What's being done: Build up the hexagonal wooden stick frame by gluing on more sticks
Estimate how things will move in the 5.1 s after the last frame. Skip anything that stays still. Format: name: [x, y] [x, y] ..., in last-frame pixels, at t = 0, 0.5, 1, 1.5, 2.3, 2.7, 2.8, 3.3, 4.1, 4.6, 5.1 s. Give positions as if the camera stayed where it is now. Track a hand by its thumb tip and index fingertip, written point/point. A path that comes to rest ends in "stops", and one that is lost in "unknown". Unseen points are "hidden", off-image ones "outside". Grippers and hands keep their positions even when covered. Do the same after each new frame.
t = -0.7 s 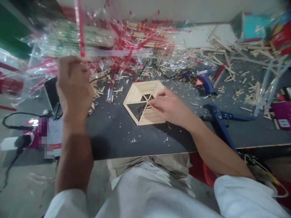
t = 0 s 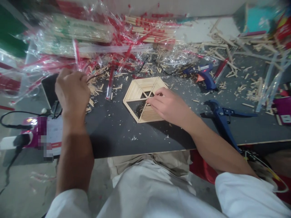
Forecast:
red and clear plastic wrapper: [77, 56] [78, 57] [78, 57] [76, 54] [91, 64] [112, 82] stops
left hand: [87, 79]/[89, 79] [89, 77]/[89, 74] [92, 80]/[90, 72] [92, 78]/[91, 77] [112, 82]/[112, 80] [145, 105]/[146, 104] [144, 105]/[145, 104] [149, 104]/[150, 105] [148, 103]/[146, 107] [149, 101]/[147, 103] [152, 99]/[150, 102]
right hand: [154, 103]/[147, 104] [151, 104]/[145, 104] [151, 104]/[143, 101] [150, 103]/[145, 101] [149, 104]/[147, 103] [148, 103]/[147, 102] [148, 103]/[147, 102] [154, 102]/[155, 101] [155, 104]/[154, 105] [152, 105]/[154, 106] [150, 104]/[156, 106]

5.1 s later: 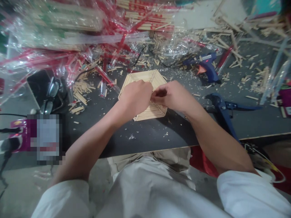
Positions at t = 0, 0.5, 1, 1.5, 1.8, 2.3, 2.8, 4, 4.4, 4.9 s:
hexagonal wooden stick frame: [145, 95] [144, 95] [144, 95] [145, 95] [146, 94] [145, 95] [145, 95] [149, 83] [145, 81] [143, 63]
red and clear plastic wrapper: [105, 77] [105, 77] [105, 77] [105, 77] [105, 77] [105, 77] [105, 77] [100, 64] [103, 72] [94, 70]
left hand: [149, 95]/[148, 98] [148, 95]/[147, 97] [145, 98]/[146, 98] [143, 98]/[145, 102] [138, 100]/[140, 103] [138, 100]/[139, 101] [152, 121]/[138, 105] [148, 108]/[145, 102] [148, 108]/[141, 102] [135, 88]/[135, 87]
right hand: [147, 101]/[153, 103] [145, 100]/[153, 104] [143, 101]/[154, 103] [151, 100]/[152, 103] [152, 98]/[153, 102] [153, 85]/[155, 93] [167, 72]/[167, 84] [176, 65]/[179, 76] [163, 78]/[170, 68] [167, 77]/[178, 54]

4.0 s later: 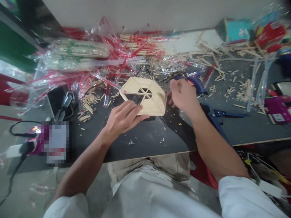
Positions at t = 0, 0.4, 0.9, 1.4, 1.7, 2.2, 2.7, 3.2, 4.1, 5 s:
hexagonal wooden stick frame: [145, 96] [142, 94] [140, 81] [138, 88] stops
red and clear plastic wrapper: [107, 82] [109, 88] [102, 87] [94, 90] [94, 88] [99, 92] [96, 92] stops
left hand: [145, 116]/[142, 111] [144, 116]/[139, 111] [133, 100]/[135, 98] [135, 104]/[139, 103] [135, 105]/[140, 103] [136, 105]/[140, 103] [145, 106]/[140, 101] [144, 104]/[139, 104] [143, 105]/[138, 103] [147, 104]/[141, 105]
right hand: [167, 82]/[171, 90] [157, 92]/[164, 83] [159, 91]/[167, 74] [150, 102]/[159, 86] [146, 105]/[158, 86] [144, 104]/[159, 81] [145, 104]/[157, 88] [143, 105]/[157, 88] [143, 104]/[156, 82] [142, 104]/[150, 91]

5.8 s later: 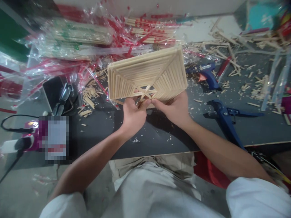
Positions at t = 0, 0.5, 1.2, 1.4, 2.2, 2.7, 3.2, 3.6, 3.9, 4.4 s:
hexagonal wooden stick frame: [146, 81] [146, 82] [149, 76] [149, 76] [146, 78] [142, 79] [142, 81] [141, 82] [141, 82] [156, 71]
left hand: [150, 99]/[148, 99] [151, 98]/[151, 98] [145, 95]/[147, 92] [144, 96]/[146, 93] [153, 97]/[146, 98] [147, 96]/[142, 99] [147, 97]/[144, 100] [146, 97]/[143, 99] [147, 96]/[141, 99] [156, 105]/[143, 90]
right hand: [149, 100]/[157, 80] [148, 100]/[154, 89] [154, 95]/[161, 78] [154, 95]/[160, 77] [152, 99]/[159, 79] [149, 99]/[153, 88] [150, 98]/[152, 89] [149, 99]/[152, 87] [150, 99]/[152, 87] [159, 90]/[163, 82]

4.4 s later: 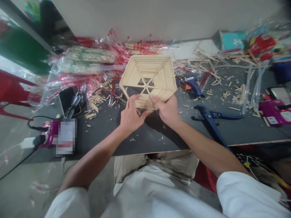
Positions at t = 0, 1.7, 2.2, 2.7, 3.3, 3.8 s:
hexagonal wooden stick frame: [147, 83] [168, 92] [163, 86] [143, 89] [144, 81] [144, 83]
left hand: [149, 109]/[139, 97] [142, 108]/[143, 104] [149, 107]/[144, 107] [154, 114]/[149, 113] [139, 103]/[141, 107] [142, 103]/[140, 109]
right hand: [149, 97]/[153, 91] [148, 103]/[145, 102] [151, 103]/[148, 99] [147, 107]/[144, 105] [148, 103]/[149, 94] [149, 102]/[151, 93]

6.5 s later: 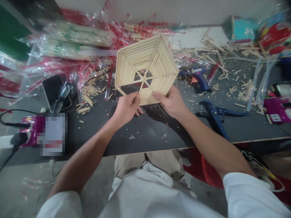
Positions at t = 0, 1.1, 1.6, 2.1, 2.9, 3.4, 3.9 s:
hexagonal wooden stick frame: [145, 73] [144, 78] [144, 78] [144, 77] [145, 84] [146, 83] [144, 77]
left hand: [140, 97]/[143, 102] [141, 100]/[142, 104] [141, 101]/[144, 103] [142, 102]/[144, 104] [138, 96]/[141, 98] [138, 100]/[145, 92] [125, 77]/[125, 85]
right hand: [151, 96]/[152, 85] [152, 99]/[152, 85] [150, 97]/[153, 85] [152, 97]/[154, 85] [155, 97]/[154, 91] [163, 88]/[158, 88] [177, 73]/[174, 75]

